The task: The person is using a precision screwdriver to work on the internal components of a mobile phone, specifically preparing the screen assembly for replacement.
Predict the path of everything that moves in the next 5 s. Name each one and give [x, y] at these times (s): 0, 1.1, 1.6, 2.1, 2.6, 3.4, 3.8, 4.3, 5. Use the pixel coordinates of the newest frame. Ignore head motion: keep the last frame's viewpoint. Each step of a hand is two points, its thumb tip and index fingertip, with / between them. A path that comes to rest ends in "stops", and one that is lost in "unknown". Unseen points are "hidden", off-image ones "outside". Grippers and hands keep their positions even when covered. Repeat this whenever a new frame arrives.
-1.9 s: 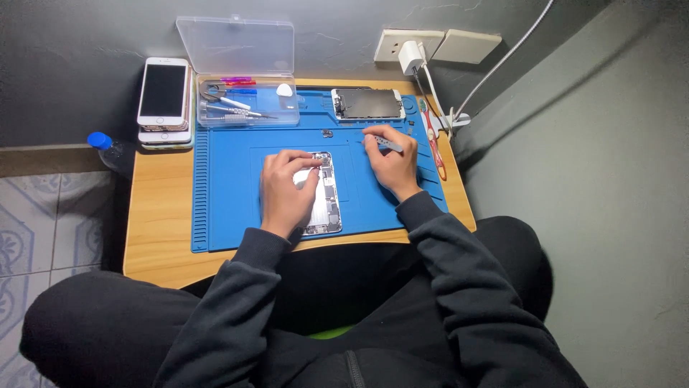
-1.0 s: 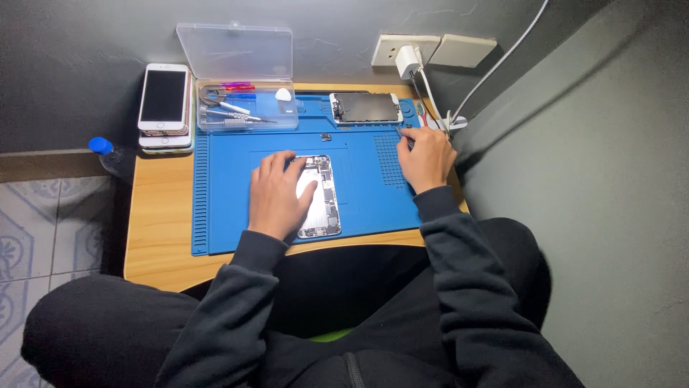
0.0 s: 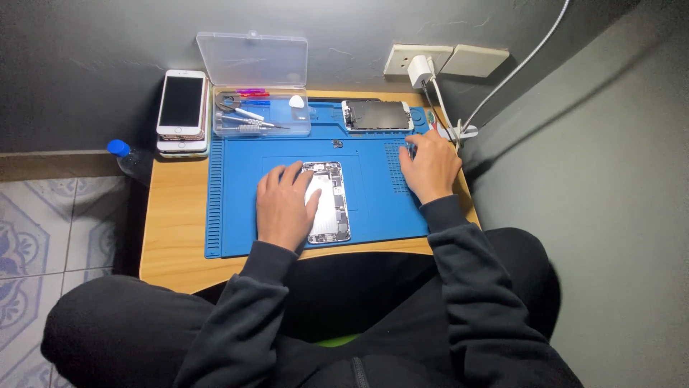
blue precision screwdriver: [253, 102] [297, 111] [362, 152] [355, 151] [324, 151] [322, 152] [318, 156] stops
right hand: [406, 148]/[409, 141] [296, 115]/[301, 108] [357, 154]/[362, 143] [350, 159]/[356, 141] [320, 160]/[328, 141] [317, 158]/[325, 145] [313, 151]/[318, 149] [313, 152]/[314, 144] [316, 151]/[311, 143]

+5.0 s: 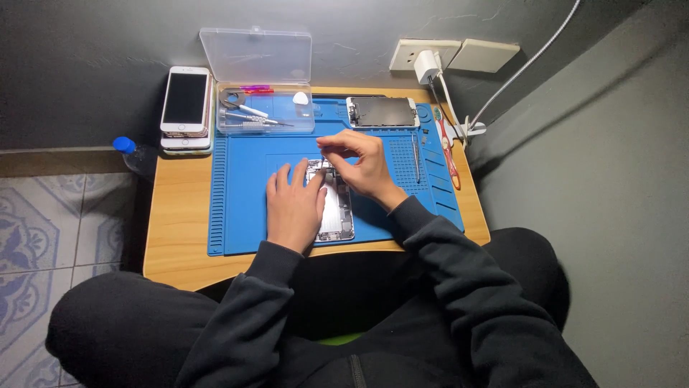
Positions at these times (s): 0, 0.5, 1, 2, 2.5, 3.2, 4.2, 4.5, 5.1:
blue precision screwdriver: [322, 151] [324, 148] [325, 151] [326, 147] [326, 149] [327, 148] [338, 146] [338, 145] [341, 134]
right hand: [321, 150]/[317, 141] [324, 146]/[316, 132] [321, 149]/[317, 137] [328, 146]/[318, 132] [325, 150]/[319, 133] [325, 159]/[320, 131] [326, 160]/[339, 127] [326, 160]/[339, 128] [331, 133]/[339, 127]

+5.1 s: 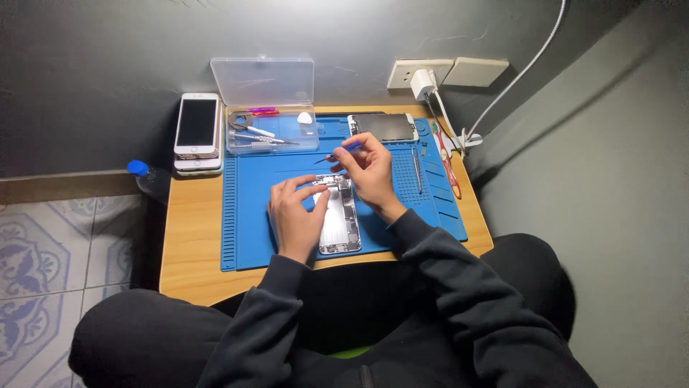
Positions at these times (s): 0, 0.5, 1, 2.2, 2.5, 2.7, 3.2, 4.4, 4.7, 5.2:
metal tweezers: [418, 172] [418, 172] [418, 172] [417, 169] [417, 168] [420, 164] [414, 156] [397, 154] [380, 172] [375, 175]
blue precision screwdriver: [344, 151] [290, 123] [273, 123] [265, 122] stops
left hand: [325, 194]/[326, 192] [336, 190]/[336, 187] [332, 191]/[331, 188] [332, 190]/[325, 191] [329, 191]/[325, 192] [330, 192]/[327, 192] [335, 198]/[328, 197] [353, 204]/[349, 205] stops
right hand: [334, 150]/[341, 144] [281, 126]/[279, 121] [271, 127]/[268, 122] [412, 169]/[417, 154] [414, 171]/[413, 168] [415, 168]/[415, 171] [410, 162]/[406, 154] [385, 161]/[380, 167] [365, 180]/[361, 188] [357, 183]/[354, 189]

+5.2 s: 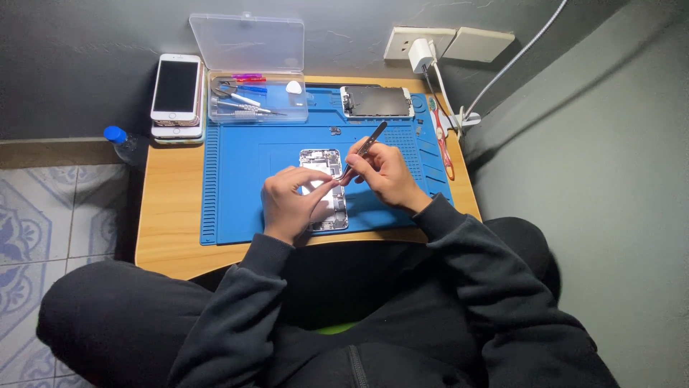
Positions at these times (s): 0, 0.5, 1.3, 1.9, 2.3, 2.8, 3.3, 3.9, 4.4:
metal tweezers: [364, 149] [362, 152] [362, 152] [362, 152] [363, 151] [363, 151] [357, 120] [318, 133] [317, 133]
left hand: [335, 179]/[332, 179] [334, 182]/[332, 181] [338, 185]/[332, 183] [331, 182]/[327, 180] [332, 181]/[329, 180] [330, 180]/[329, 180] [330, 188]/[315, 175] [333, 188]/[321, 176] [332, 187]/[321, 176]
right hand: [345, 157]/[342, 163] [346, 159]/[342, 166] [341, 159]/[341, 169] [342, 158]/[341, 169] [345, 156]/[343, 168] [342, 157]/[342, 169] [336, 125]/[334, 133] [303, 135]/[301, 135] [303, 135]/[300, 135]

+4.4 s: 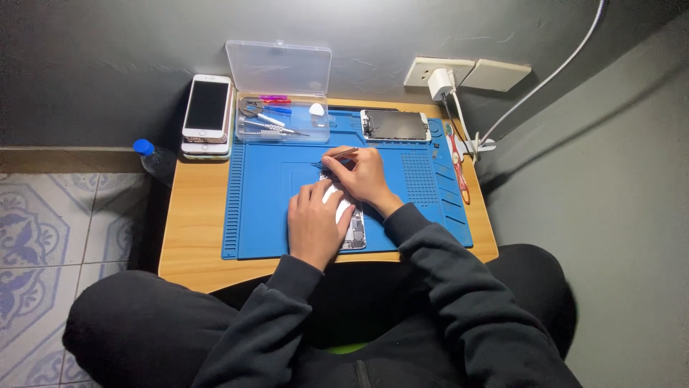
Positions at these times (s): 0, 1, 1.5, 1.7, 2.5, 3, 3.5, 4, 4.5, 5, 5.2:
metal tweezers: [339, 155] [339, 156] [357, 143] [379, 139] [435, 155] [428, 162] [433, 164] [430, 172] stops
blue precision screwdriver: [274, 109] [274, 109] [274, 109] [274, 109] [274, 109] [274, 109] [274, 109] [274, 109] [284, 112] [370, 138] [373, 161]
left hand: [351, 208]/[340, 196] [351, 208]/[340, 196] [347, 206]/[340, 195] [342, 205]/[338, 194] [344, 197]/[334, 179] [339, 196]/[330, 182] stops
right hand: [326, 157]/[323, 156] [326, 158]/[323, 155] [340, 143]/[337, 143] [364, 137]/[361, 132] [434, 163]/[441, 147] [429, 164]/[429, 160] [429, 161]/[430, 158] [312, 121]/[312, 121] [298, 117]/[296, 113] [374, 139]/[374, 133] [373, 156]/[372, 151]

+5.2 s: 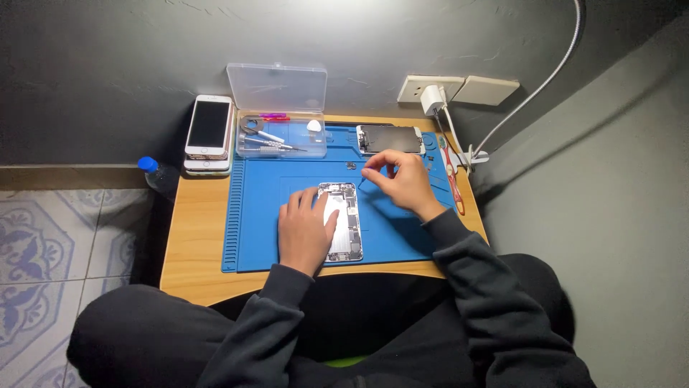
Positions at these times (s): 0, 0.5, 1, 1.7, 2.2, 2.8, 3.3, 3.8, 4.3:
blue precision screwdriver: [366, 175] [364, 169] [338, 169] [332, 171] [327, 177] [327, 180] [329, 173] [326, 177] [328, 169]
right hand: [366, 170]/[366, 165] [360, 170]/[365, 158] [330, 180]/[340, 158] [326, 180]/[334, 161] [324, 174]/[326, 168] [322, 174]/[323, 170] [327, 173]/[321, 161] [323, 176]/[320, 165] [330, 172]/[323, 156]

